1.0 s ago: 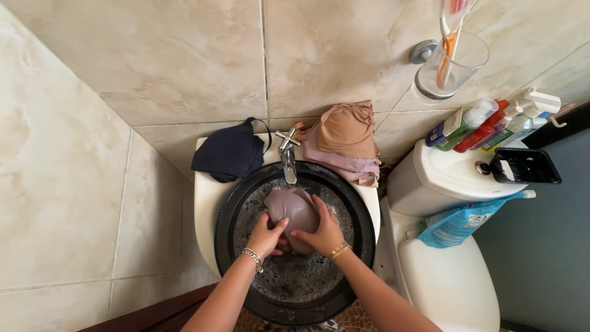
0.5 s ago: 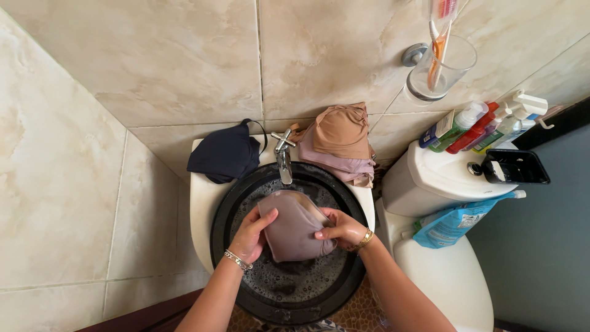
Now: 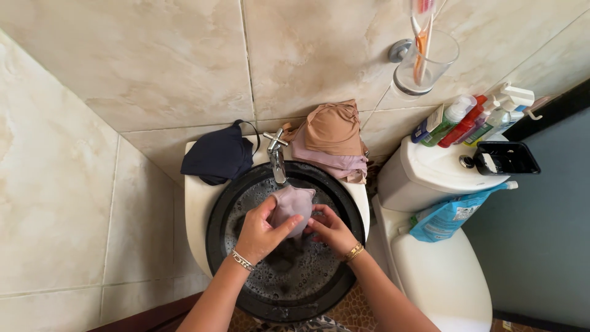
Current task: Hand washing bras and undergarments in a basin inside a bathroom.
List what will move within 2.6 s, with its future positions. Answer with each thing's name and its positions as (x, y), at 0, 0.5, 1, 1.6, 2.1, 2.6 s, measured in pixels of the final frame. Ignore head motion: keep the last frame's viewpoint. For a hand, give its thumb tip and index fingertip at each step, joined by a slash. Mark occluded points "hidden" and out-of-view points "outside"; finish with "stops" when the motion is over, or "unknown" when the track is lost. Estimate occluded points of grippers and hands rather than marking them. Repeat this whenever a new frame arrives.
mauve padded bra: (293, 209) (287, 208) (285, 198) (291, 207) stops
left hand: (297, 219)/(291, 195) (290, 208)/(285, 183) (290, 198)/(276, 188) (252, 192)/(262, 191) (301, 193)/(306, 195) (266, 183)/(293, 185)
right hand: (311, 222)/(309, 211) (309, 226)/(313, 218) (331, 203)/(293, 222) (313, 192)/(304, 189) (289, 235)/(291, 227) (326, 200)/(300, 193)

